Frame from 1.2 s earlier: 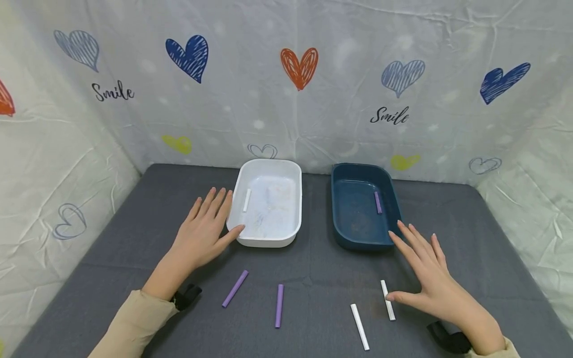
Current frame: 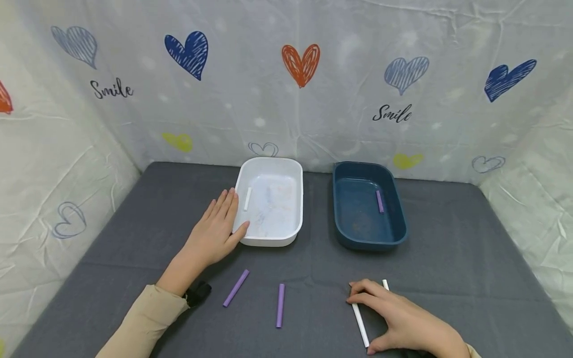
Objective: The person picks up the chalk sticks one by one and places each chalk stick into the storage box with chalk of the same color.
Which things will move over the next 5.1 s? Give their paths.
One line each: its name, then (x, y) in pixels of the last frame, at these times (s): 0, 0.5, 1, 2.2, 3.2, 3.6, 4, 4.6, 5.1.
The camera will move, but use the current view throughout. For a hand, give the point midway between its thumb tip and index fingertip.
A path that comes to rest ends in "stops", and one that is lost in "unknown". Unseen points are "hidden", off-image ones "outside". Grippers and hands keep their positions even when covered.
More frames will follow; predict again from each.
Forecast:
white chalk stick: (361, 325) (359, 319) (351, 306) (312, 263) (281, 232) (279, 213) (277, 201) (275, 189) (271, 181)
right hand: (335, 321) (333, 314) (326, 299) (290, 259) (263, 228) (261, 212) (259, 204) (255, 190) (253, 185)

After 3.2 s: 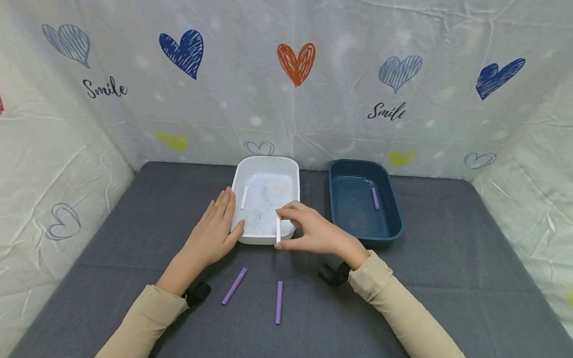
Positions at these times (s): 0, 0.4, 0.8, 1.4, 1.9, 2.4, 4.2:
white chalk stick: (278, 230) (276, 211) (274, 200) (271, 188) (268, 180) (265, 186) (265, 197)
right hand: (260, 227) (258, 210) (256, 203) (252, 189) (250, 184) (249, 189) (244, 197)

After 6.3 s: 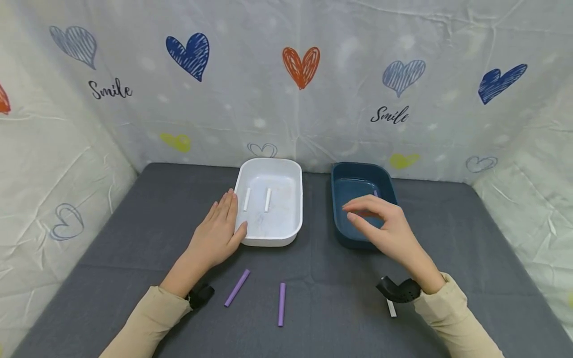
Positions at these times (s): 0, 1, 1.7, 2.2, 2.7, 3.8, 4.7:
white chalk stick: (391, 306) (391, 306) (387, 295) (391, 291) (389, 286) (374, 262) (346, 245)
right hand: (328, 213) (363, 278) (360, 289) (362, 287) (362, 285) (349, 261) (323, 245)

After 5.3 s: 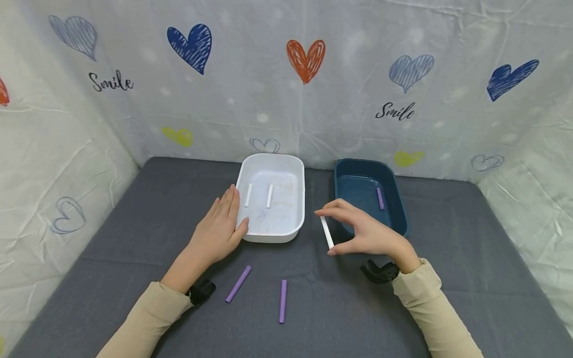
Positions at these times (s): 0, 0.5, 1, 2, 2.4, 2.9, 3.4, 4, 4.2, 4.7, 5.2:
white chalk stick: (327, 232) (305, 225) (297, 215) (287, 185) (285, 181) (283, 181) (287, 186) (284, 185) (287, 188) (289, 196) (289, 197)
right hand: (304, 232) (285, 223) (278, 212) (267, 185) (266, 177) (265, 179) (268, 186) (264, 185) (267, 189) (269, 196) (269, 197)

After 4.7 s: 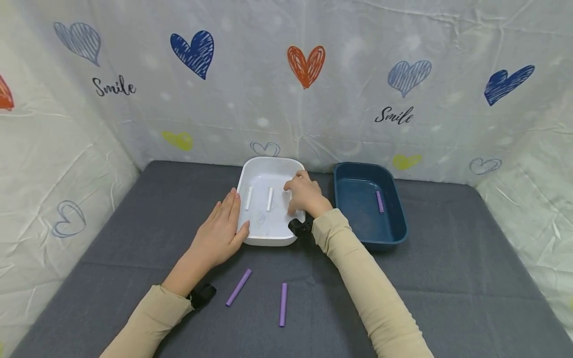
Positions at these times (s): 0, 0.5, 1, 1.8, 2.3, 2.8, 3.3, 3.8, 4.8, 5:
right hand: (269, 200) (270, 200) (271, 200) (261, 190) (269, 183) (282, 181) (311, 193) (348, 208) (374, 237) (375, 238)

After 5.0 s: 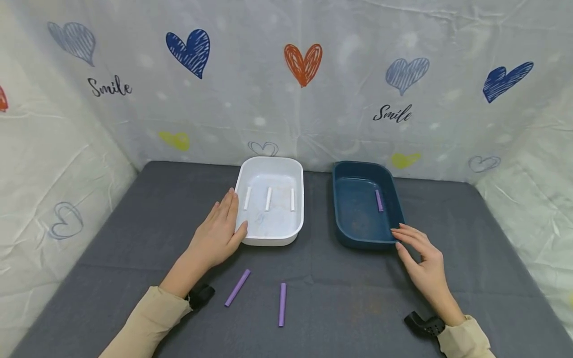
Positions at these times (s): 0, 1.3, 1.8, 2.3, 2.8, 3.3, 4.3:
purple chalk stick: (282, 304) (282, 304) (282, 304) (282, 304) (282, 304) (283, 306) (302, 291)
left hand: (226, 207) (230, 212) (248, 237) (262, 283) (264, 300) (270, 299) (287, 284)

